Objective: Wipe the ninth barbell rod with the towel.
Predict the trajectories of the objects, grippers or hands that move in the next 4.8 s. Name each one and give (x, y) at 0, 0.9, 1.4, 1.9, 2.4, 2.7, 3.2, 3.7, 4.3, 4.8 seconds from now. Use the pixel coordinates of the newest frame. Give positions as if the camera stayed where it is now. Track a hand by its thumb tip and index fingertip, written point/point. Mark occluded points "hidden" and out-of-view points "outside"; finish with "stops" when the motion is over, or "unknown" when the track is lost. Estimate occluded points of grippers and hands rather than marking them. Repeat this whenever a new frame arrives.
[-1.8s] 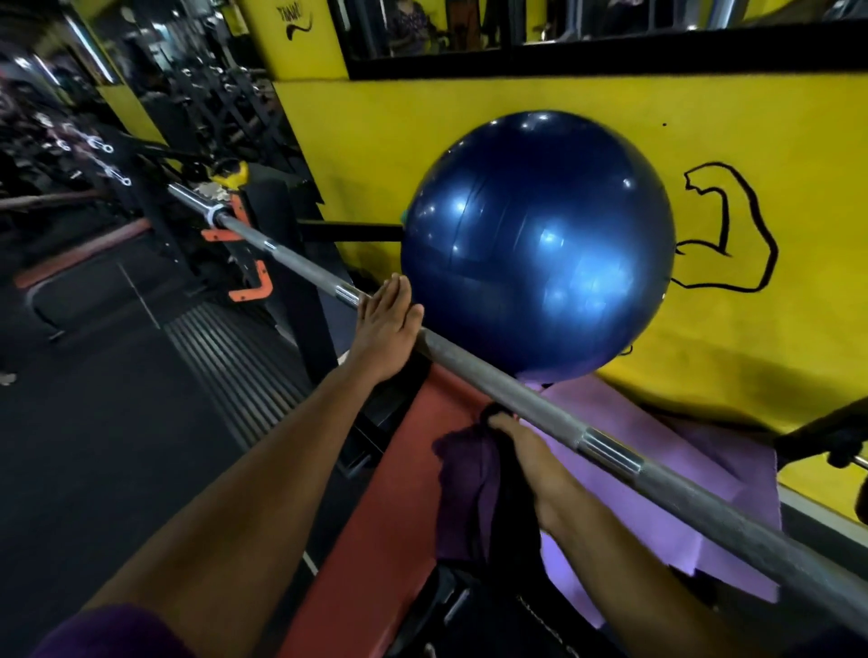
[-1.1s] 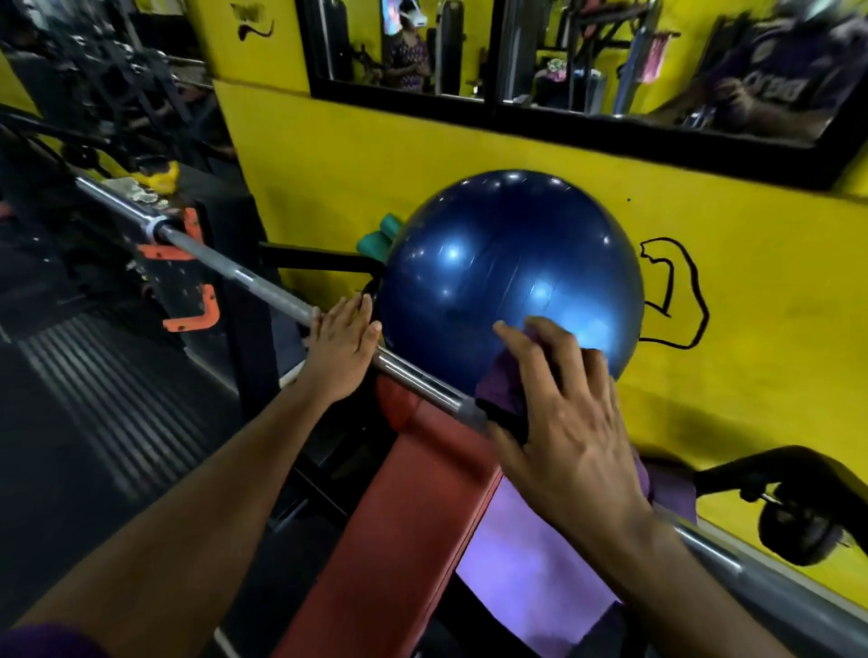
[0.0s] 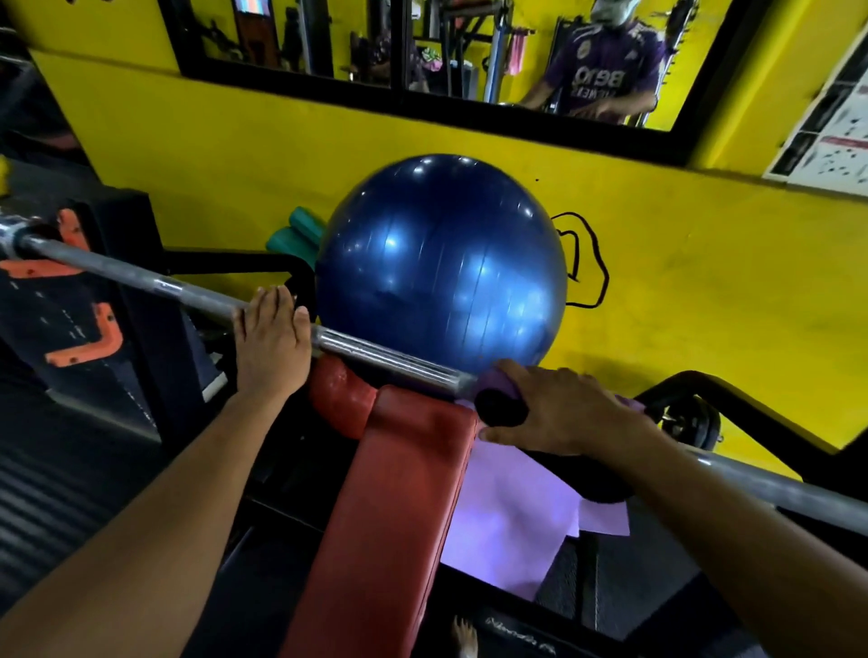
purple and black towel: (542, 427) (547, 429) (499, 411) (564, 438) (504, 402) (541, 405) (565, 408) (508, 396) (434, 367) (345, 357)
left hand: (297, 310)/(277, 293) (294, 310)/(272, 289) (294, 311)/(274, 291) (295, 310)/(274, 290) (296, 311)/(271, 287) (294, 312)/(270, 287) (294, 312)/(272, 287) (294, 311)/(271, 286) (253, 304)/(226, 285) (246, 303)/(225, 285)
right hand: (476, 433)/(493, 365) (512, 432)/(499, 360) (460, 425)/(449, 351) (494, 400)/(502, 388) (450, 395)/(455, 405) (472, 407)/(464, 412) (527, 407)/(486, 416) (473, 400)/(454, 407) (392, 381)/(369, 322) (329, 366)/(312, 306)

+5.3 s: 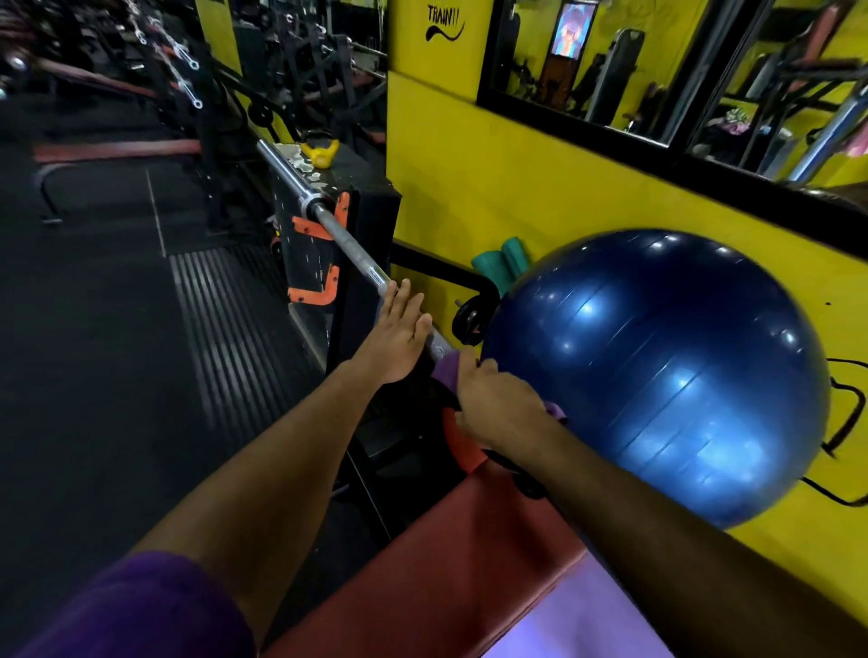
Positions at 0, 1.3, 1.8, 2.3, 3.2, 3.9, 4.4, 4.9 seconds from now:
purple and black towel: (477, 410) (496, 426) (450, 377) (429, 347) (447, 371) (422, 339) (426, 348) (434, 359)
left hand: (423, 316)/(415, 293) (422, 321)/(421, 293) (389, 293)/(390, 265) (378, 265)/(379, 244) (376, 262)/(381, 251) (377, 263)/(381, 253) (375, 264)/(378, 244) (374, 262)/(380, 257)
right hand: (455, 408)/(469, 342) (460, 419)/(468, 368) (438, 389)/(437, 315) (425, 362)/(417, 295) (441, 392)/(443, 319) (404, 348)/(411, 292) (391, 304)/(392, 310) (399, 322)/(391, 332)

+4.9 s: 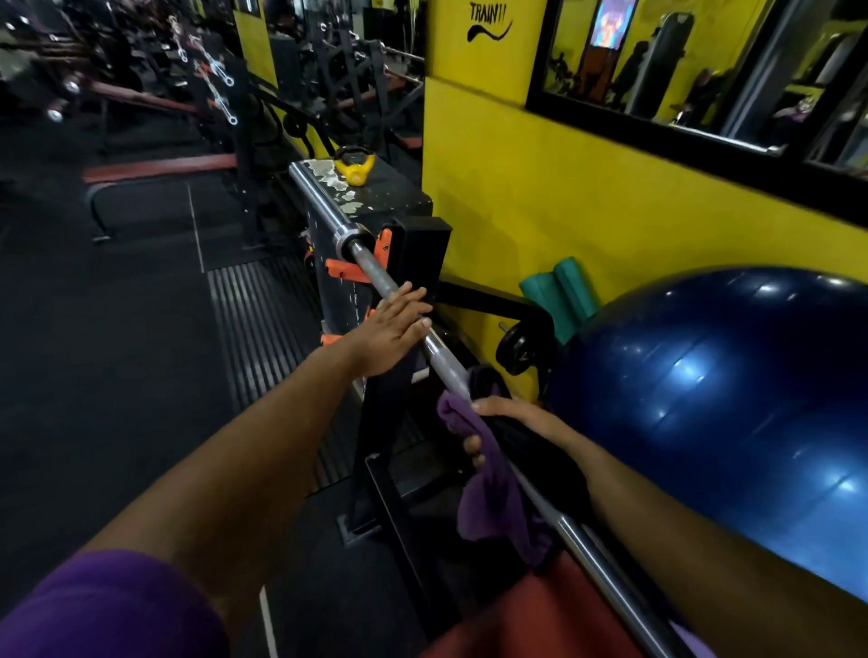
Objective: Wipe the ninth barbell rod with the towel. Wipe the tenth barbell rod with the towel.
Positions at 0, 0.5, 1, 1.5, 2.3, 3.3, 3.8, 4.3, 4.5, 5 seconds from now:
purple and black towel: (509, 468) (537, 492) (552, 514) (495, 445) (554, 486) outside hidden hidden hidden hidden
left hand: (424, 323)/(430, 311) (426, 322)/(428, 311) (425, 322)/(429, 313) (425, 322)/(429, 313) (439, 438)/(455, 385) outside unknown
right hand: (463, 421)/(448, 420) (467, 432)/(468, 417) (490, 460)/(481, 460) (439, 399)/(445, 387) (509, 500)/(494, 417) outside unknown

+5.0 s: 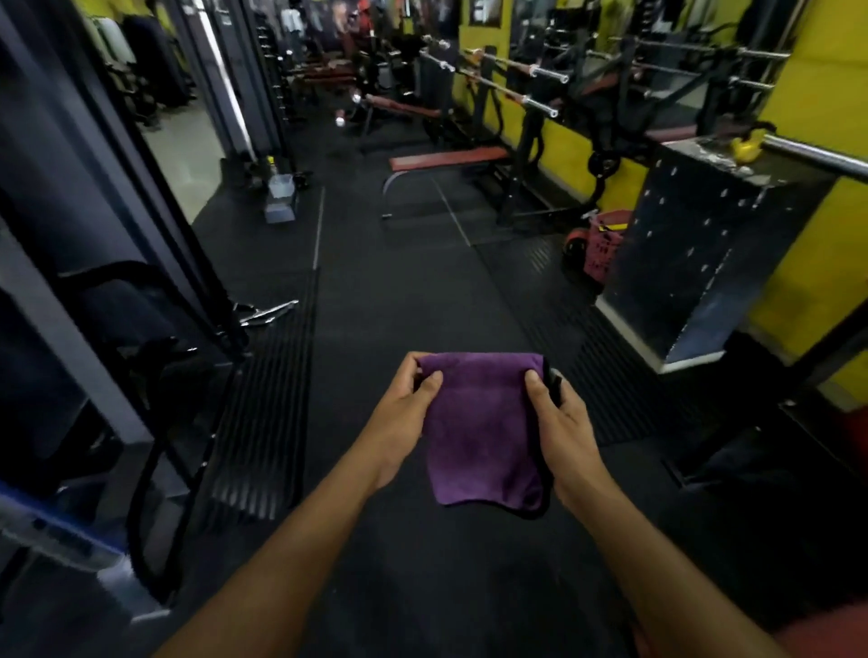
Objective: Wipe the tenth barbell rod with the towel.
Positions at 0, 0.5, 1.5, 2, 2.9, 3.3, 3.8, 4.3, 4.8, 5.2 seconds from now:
purple and black towel: (486, 430) (592, 349) outside outside outside outside outside outside outside outside
left hand: (441, 370)/(452, 371) (589, 273)/(598, 276) (857, 213)/outside outside outside outside outside outside outside outside
right hand: (530, 370)/(513, 377) (631, 319)/(627, 318) outside outside outside outside outside outside outside outside

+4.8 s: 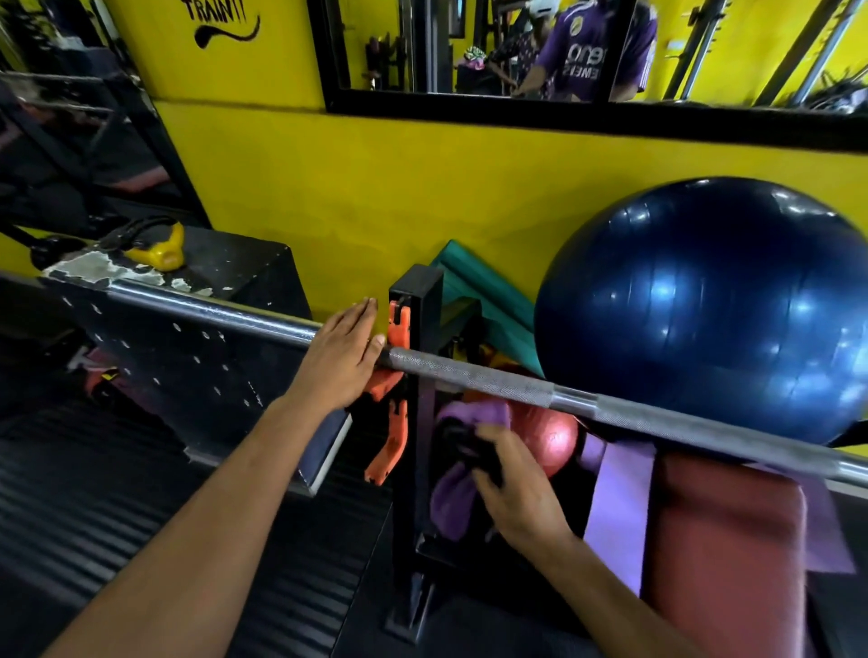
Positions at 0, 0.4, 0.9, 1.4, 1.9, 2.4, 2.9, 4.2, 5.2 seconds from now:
purple and black towel: (468, 459) (609, 435) (420, 403) (568, 442) (464, 471) (377, 327) (400, 341) (346, 330) (359, 335)
left hand: (382, 330)/(369, 298) (376, 331)/(368, 300) (342, 318)/(350, 314) (341, 317)/(353, 319) (342, 318)/(355, 313) (300, 312)/(312, 309) (297, 311)/(312, 307) (263, 296)/(277, 307) (257, 308)/(271, 313)
right hand: (480, 463)/(471, 437) (629, 456)/(609, 431) (481, 386)/(449, 378) (577, 440)/(594, 421) (484, 424)/(472, 398) (386, 379)/(373, 352) (391, 375)/(369, 351) (314, 311)/(311, 320) (338, 315)/(345, 318)

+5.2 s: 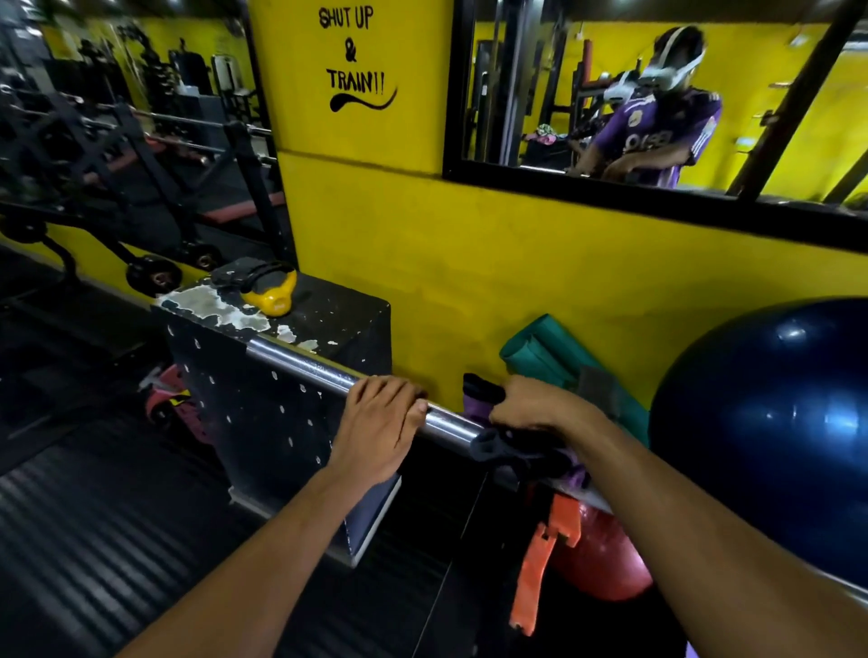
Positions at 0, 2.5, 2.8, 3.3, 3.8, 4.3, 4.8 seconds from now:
purple and black towel: (522, 441) (468, 513) (469, 435) (423, 415) (394, 396) (430, 421) (422, 400)
left hand: (416, 395)/(418, 397) (398, 385)/(406, 398) (326, 352)/(339, 334) (316, 348)/(339, 336) (324, 350)/(342, 335) (326, 354)/(342, 342) (292, 360)/(330, 346)
right hand: (498, 413)/(506, 418) (481, 486)/(499, 450) (445, 429)/(476, 419) (406, 473)/(422, 413) (376, 406)/(402, 391) (420, 384)/(442, 394) (399, 397)/(421, 389)

